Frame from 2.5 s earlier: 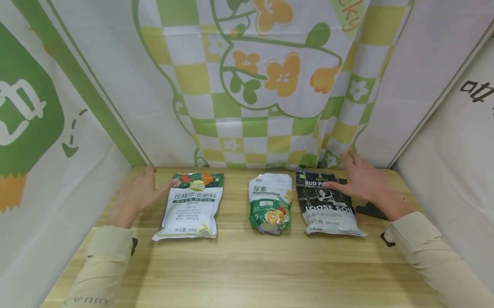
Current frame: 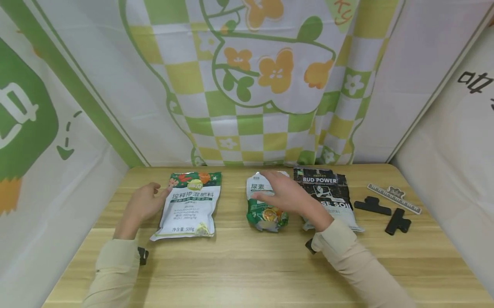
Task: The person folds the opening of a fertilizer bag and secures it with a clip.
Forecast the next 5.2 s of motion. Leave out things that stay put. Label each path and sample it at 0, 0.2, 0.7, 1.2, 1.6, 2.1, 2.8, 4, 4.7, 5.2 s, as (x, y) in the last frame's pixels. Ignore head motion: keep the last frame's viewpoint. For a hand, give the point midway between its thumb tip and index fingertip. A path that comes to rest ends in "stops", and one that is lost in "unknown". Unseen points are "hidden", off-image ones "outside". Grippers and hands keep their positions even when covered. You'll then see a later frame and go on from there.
left hand: (161, 185) (161, 185) (162, 188) (163, 189) (163, 189) (165, 192) (166, 196) (170, 206) (171, 206) (174, 204)
right hand: (249, 183) (243, 186) (229, 188) (216, 193) (209, 197) (205, 209) (202, 210) (197, 213) (198, 214) (203, 213)

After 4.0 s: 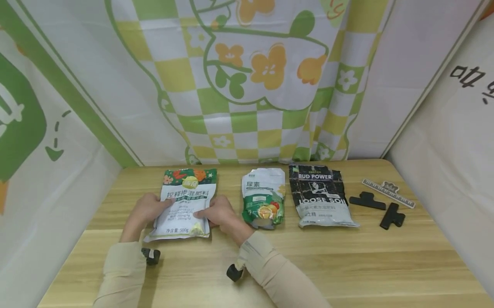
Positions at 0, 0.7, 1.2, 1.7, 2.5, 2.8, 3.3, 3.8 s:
white fertilizer bag with green floral top: (184, 204) (185, 206) (188, 204) (194, 202) (211, 199) (218, 200) (237, 208) (250, 215)
left hand: (165, 206) (165, 207) (168, 204) (175, 200) (187, 193) (193, 193) (209, 203) (223, 209)
right hand: (192, 213) (193, 213) (198, 212) (203, 211) (221, 211) (229, 212) (249, 220) (262, 226)

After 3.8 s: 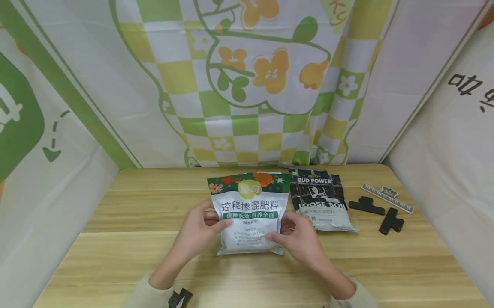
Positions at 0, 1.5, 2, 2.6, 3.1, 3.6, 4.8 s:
white fertilizer bag with green floral top: (250, 218) (262, 231) stops
left hand: (223, 212) (237, 221) (235, 225) (237, 216) (238, 211) stops
right hand: (262, 229) (275, 235) (275, 237) (274, 215) (274, 208) (276, 210) (280, 211)

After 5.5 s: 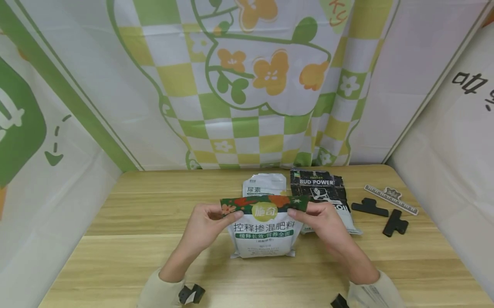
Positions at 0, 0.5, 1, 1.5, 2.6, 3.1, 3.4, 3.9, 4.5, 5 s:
left hand: (235, 214) (224, 218) (223, 218) (224, 220) (235, 218) (234, 224) (232, 224) stops
right hand: (280, 212) (282, 211) (283, 214) (291, 220) (283, 212) (283, 221) (283, 219) (285, 217) (286, 221) (286, 224)

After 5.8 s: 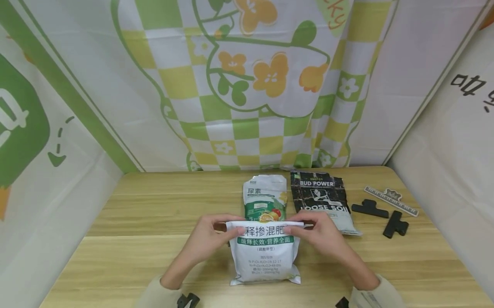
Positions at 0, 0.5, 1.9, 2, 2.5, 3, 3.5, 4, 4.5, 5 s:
right hand: (276, 226) (279, 227) (279, 225) (279, 224) (285, 222) (289, 220) (302, 216) (324, 208) (340, 199) (351, 195)

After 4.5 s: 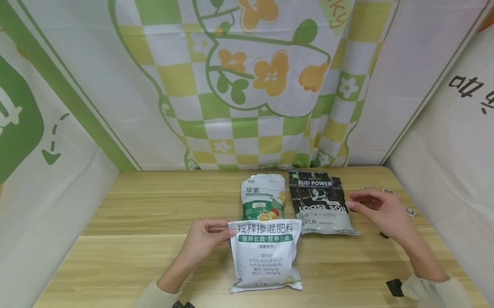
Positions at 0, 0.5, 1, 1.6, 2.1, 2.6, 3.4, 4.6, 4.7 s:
wide black plastic clip: (368, 209) (368, 209) (368, 209) (367, 209) (368, 209) (367, 208) (369, 204) (358, 194) (356, 193)
right hand: (339, 199) (350, 195) (352, 193) (351, 203) (353, 205) (353, 206) (356, 197) (347, 191) (346, 191)

